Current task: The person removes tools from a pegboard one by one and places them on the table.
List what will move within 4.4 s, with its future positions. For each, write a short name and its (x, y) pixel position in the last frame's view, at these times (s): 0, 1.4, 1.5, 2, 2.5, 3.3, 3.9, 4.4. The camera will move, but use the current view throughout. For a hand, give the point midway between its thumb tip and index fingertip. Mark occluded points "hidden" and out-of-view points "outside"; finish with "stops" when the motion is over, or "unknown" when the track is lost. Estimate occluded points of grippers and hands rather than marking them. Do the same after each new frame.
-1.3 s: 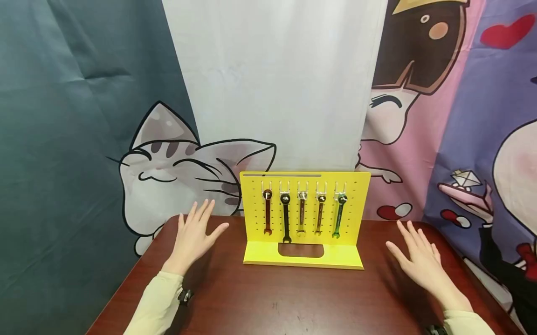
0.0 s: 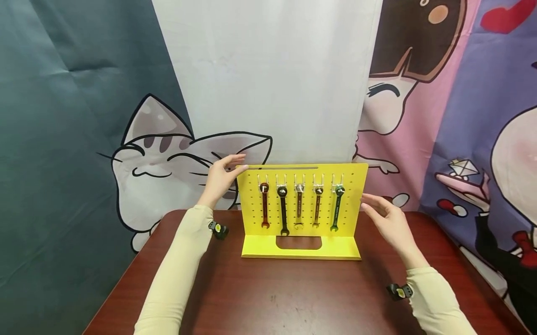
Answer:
green wrench: (337, 207) (337, 212) (337, 213) (340, 214) (357, 209) (379, 249) (374, 261) (370, 266)
right hand: (362, 202) (336, 204) (336, 205) (339, 206) (357, 201) (375, 235) (370, 248) (365, 254)

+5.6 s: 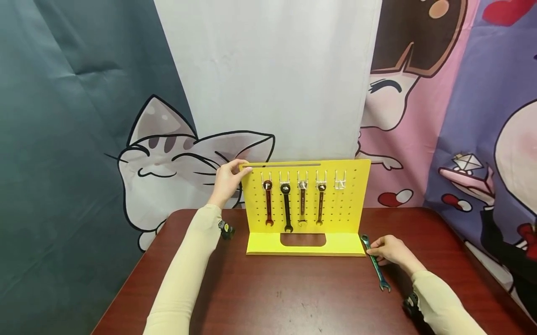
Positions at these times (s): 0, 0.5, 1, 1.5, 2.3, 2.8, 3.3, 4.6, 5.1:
gold wrench: (321, 205) (321, 205) (321, 205) (321, 205) (320, 207) (321, 208) (323, 209) (366, 210) (389, 224)
right hand: (371, 254) (372, 242) (355, 210) (326, 205) (320, 200) (321, 200) (321, 201) (366, 199) (386, 210)

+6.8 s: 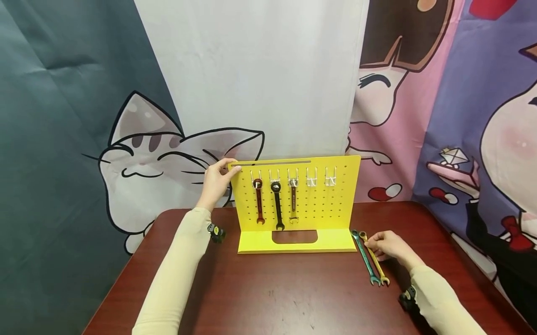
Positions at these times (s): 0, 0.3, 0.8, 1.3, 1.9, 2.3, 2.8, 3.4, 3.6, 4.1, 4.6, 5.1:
right hand: (368, 247) (368, 247) (367, 248) (367, 248) (358, 226) (333, 210) (310, 201) (297, 201) (293, 202) (289, 203) (292, 198) (292, 198)

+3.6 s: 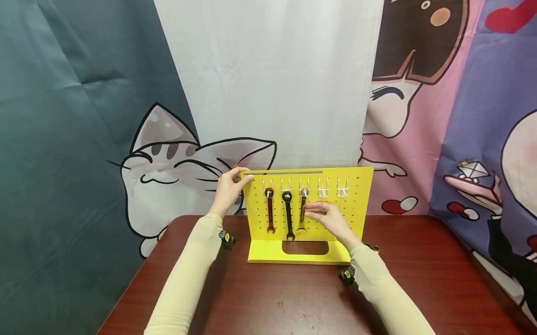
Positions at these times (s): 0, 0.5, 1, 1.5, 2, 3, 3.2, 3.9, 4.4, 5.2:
silver wrench: (303, 211) (300, 213) (304, 216) (305, 217) (305, 218) (308, 221) (313, 218) (354, 209) (382, 212) (404, 232)
right hand: (304, 211) (300, 212) (303, 207) (302, 207) (304, 206) (307, 207) (312, 205) (356, 190) (385, 189) (400, 204)

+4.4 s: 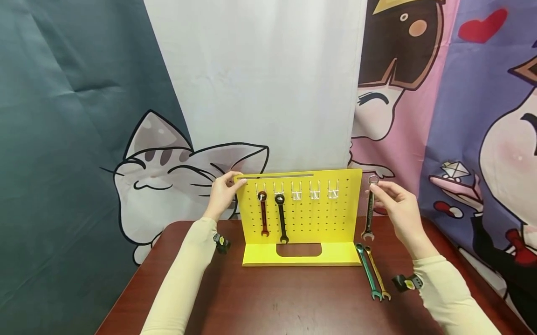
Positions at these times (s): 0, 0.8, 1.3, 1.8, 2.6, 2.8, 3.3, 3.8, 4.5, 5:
silver wrench: (370, 209) (393, 230) (391, 249) (389, 262) (388, 274) stops
right hand: (373, 188) (388, 204) (383, 222) (378, 239) (377, 254) (377, 256) (380, 256) (379, 255) (378, 246) (359, 232)

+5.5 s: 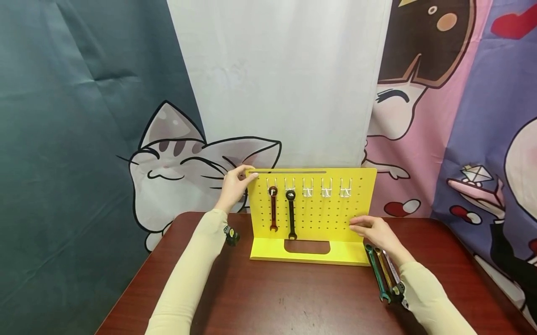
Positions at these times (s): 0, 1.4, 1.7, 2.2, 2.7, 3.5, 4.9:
right hand: (350, 226) (294, 218) (291, 208) (290, 208) (291, 215) (292, 227) (292, 225)

